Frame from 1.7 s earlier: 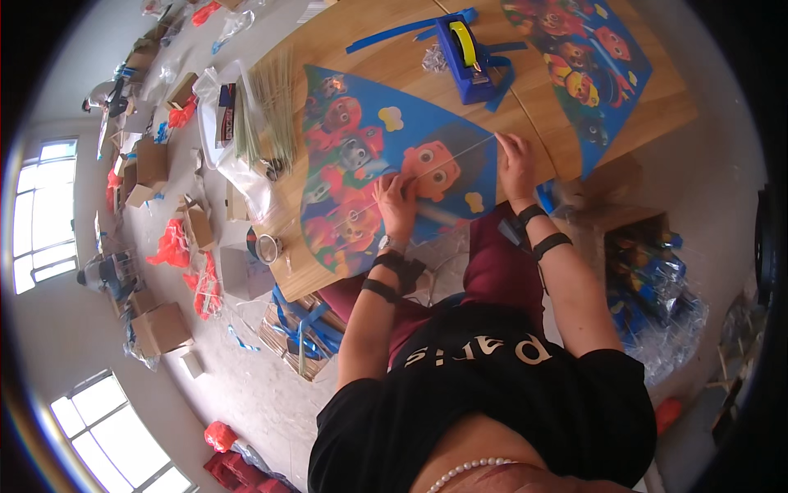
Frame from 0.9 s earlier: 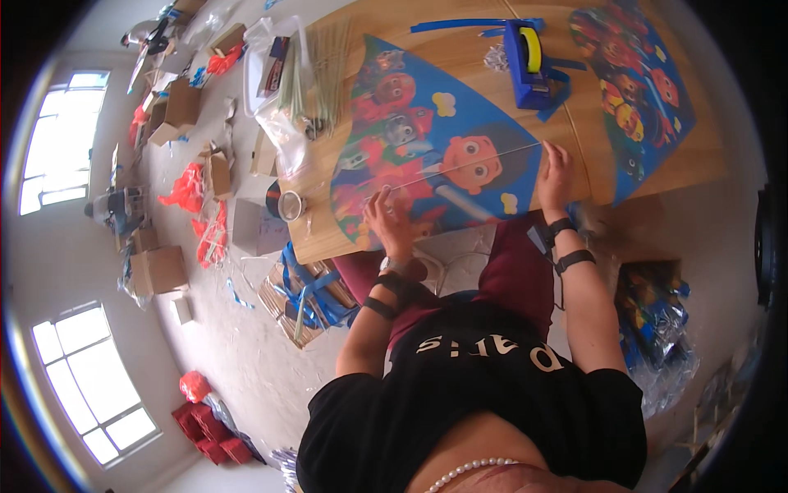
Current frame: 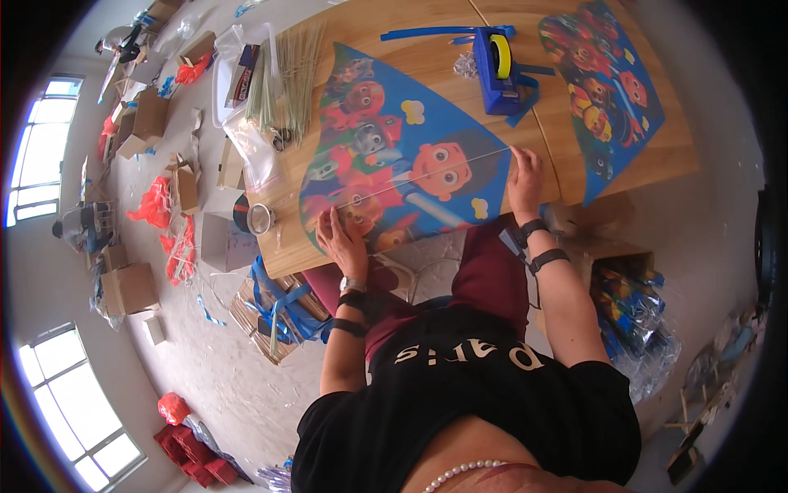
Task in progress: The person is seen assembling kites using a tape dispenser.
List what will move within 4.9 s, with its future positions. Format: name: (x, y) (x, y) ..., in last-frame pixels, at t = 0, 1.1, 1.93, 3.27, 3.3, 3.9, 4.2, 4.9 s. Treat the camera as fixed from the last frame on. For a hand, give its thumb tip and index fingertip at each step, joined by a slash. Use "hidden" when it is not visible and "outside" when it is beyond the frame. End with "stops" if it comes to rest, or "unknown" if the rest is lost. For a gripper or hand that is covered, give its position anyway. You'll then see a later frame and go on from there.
thin pale kite stick: (419, 176) (418, 177) (420, 175) (395, 185) stops
long strip of clear tape: hidden hidden hidden (497, 135) (505, 144) (517, 201) (515, 209) (513, 208)
right hand: (521, 170)/(514, 146) (519, 169)/(515, 148) (519, 168)/(515, 148) (520, 157)/(517, 155) (521, 182)/(518, 178) (513, 320)/(514, 318) (508, 335)/(510, 332) (523, 322)/(524, 320)

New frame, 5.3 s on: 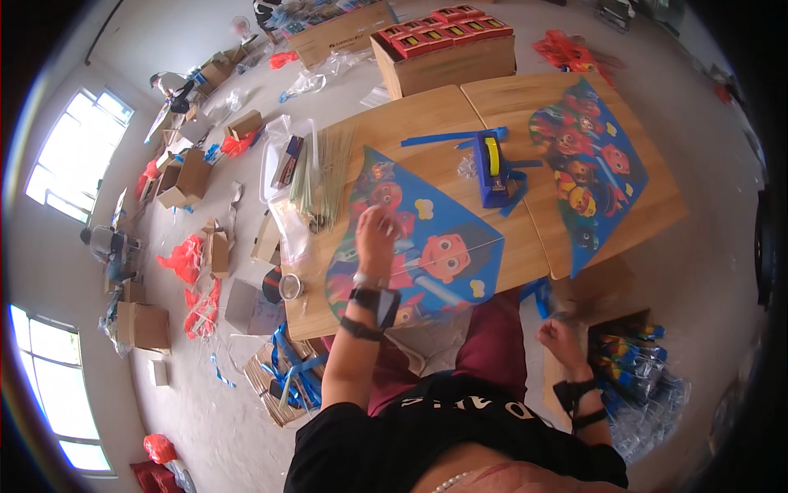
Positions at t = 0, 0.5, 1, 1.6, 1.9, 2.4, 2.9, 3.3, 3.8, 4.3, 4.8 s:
long strip of clear tape: (458, 269) (415, 291) (420, 289) (422, 267) stops
left hand: (377, 213)/(377, 206) (317, 291)/(320, 290) (326, 298)/(327, 293) (339, 293)/(340, 291) (343, 293)/(341, 292) (348, 292)/(340, 293) (348, 291)/(340, 295) (348, 290)/(338, 293) (349, 288)/(340, 291) (351, 287)/(341, 289) (341, 292)/(336, 292)
right hand: (539, 336)/(541, 334) (511, 291)/(510, 284) (515, 269)/(517, 270) (513, 232)/(515, 234) (509, 233)/(513, 235) (516, 234)/(518, 220) (514, 234)/(517, 221) (513, 234)/(518, 221) stops

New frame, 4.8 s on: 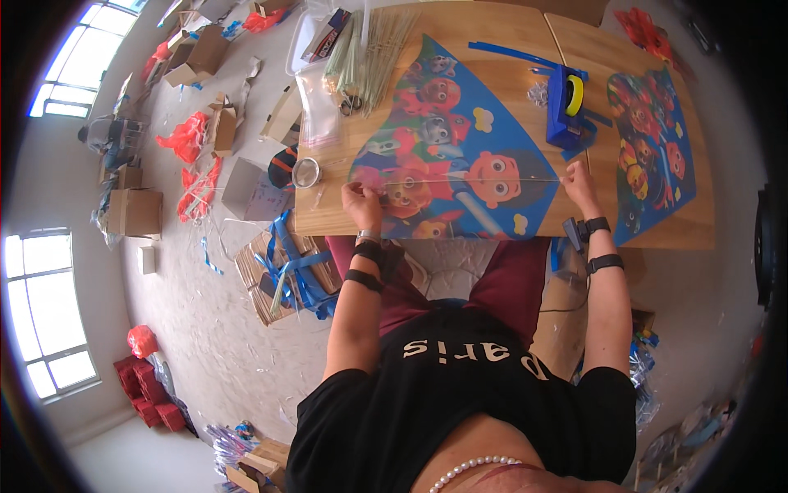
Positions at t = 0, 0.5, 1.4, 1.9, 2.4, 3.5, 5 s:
blue cartoon-print kite sheet: (451, 158) (451, 158) (451, 158) (451, 158) (451, 158) (481, 175) (450, 267)
thin pale kite stick: (456, 180) (456, 180) (456, 180) (456, 180) (456, 180) (514, 195) (495, 255)
left hand: (367, 186)/(361, 185) (406, 209)/(396, 181) (407, 210)/(397, 182) (463, 209)/(472, 180) (385, 212)/(390, 190) (556, 170)/(540, 149) (512, 119)/(523, 112)
right hand: (562, 175)/(571, 167) (562, 177)/(571, 170) (567, 180)/(577, 171) (497, 198)/(488, 181) (573, 204)/(571, 187) (523, 205)/(527, 204) (561, 99)/(560, 77)

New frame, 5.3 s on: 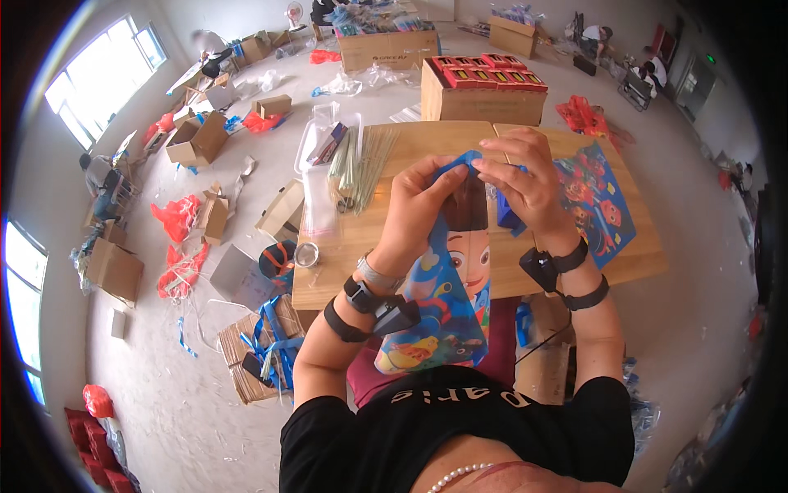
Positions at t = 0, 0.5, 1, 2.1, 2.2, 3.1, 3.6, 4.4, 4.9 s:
blue cartoon-print kite sheet: (447, 283) (467, 264) (465, 243) (473, 249) (475, 249) (471, 259) (467, 265) (466, 267) (466, 273)
thin pale kite stick: (469, 259) (476, 242) (467, 233) (475, 236) (477, 236) (477, 246) (473, 252) (470, 251) (469, 257)
short piece of clear tape: hidden hidden hidden (516, 214) (518, 217) (478, 176) (472, 180) stops
left hand: (458, 172)/(465, 169) (463, 177)/(467, 176) (448, 180)/(450, 179) (455, 183)/(456, 185) (457, 183)/(458, 185) (461, 191)/(468, 189) (458, 193)/(468, 192) (465, 194)/(466, 196) (465, 198)/(466, 205)
right hand: (487, 169)/(481, 162) (470, 167)/(475, 163) (517, 210)/(518, 215) (513, 217)/(511, 216) (513, 218)/(511, 218) (495, 182)/(481, 178) (483, 184)/(475, 183) (478, 183)/(472, 183) (487, 178)/(487, 169)

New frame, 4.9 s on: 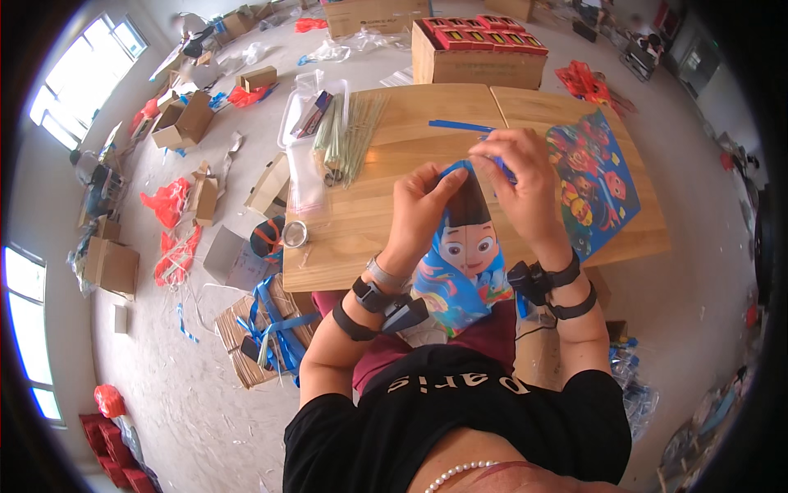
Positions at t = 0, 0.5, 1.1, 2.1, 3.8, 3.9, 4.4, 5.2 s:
blue cartoon-print kite sheet: (463, 259) (460, 262) (421, 175) (427, 176) (427, 197) stops
thin pale kite stick: (467, 243) (465, 246) (405, 139) (456, 160) (446, 180) stops
thin pale kite stick: hidden hidden hidden hidden hidden hidden (360, 166) (416, 279)
left hand: (461, 174)/(463, 181) (465, 181)/(459, 181) (330, 157)/(333, 134) (370, 248)/(373, 237) (360, 172)/(356, 171) (363, 169)/(356, 169) (359, 196)/(357, 200) (391, 298)/(388, 288)
right hand: (487, 152)/(488, 143) (474, 167)/(481, 163) (486, 64)/(482, 70) (519, 199)/(514, 200) (475, 235)/(481, 208) (476, 237)/(481, 210) unknown

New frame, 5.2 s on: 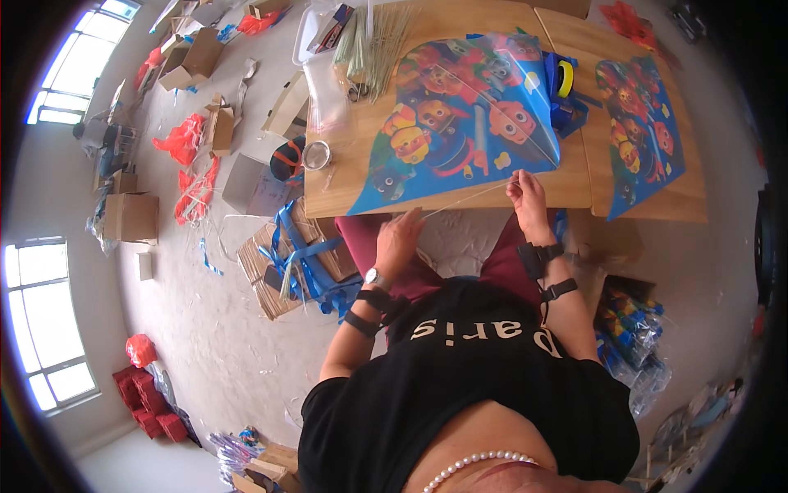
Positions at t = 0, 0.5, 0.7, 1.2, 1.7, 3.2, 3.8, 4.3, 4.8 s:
thin pale kite stick: (449, 205) (442, 209) (442, 209) (454, 189) stops
left hand: (422, 225)/(418, 213) (436, 216)/(437, 209) (434, 214)/(436, 208) (429, 196)/(430, 192) (433, 194)/(433, 190) (423, 187)/(423, 179) (424, 193)/(425, 184) stops
right hand: (523, 172)/(515, 173) (499, 179)/(491, 182) (481, 185)/(474, 188) (512, 185)/(510, 171) (507, 191)/(502, 174) unknown

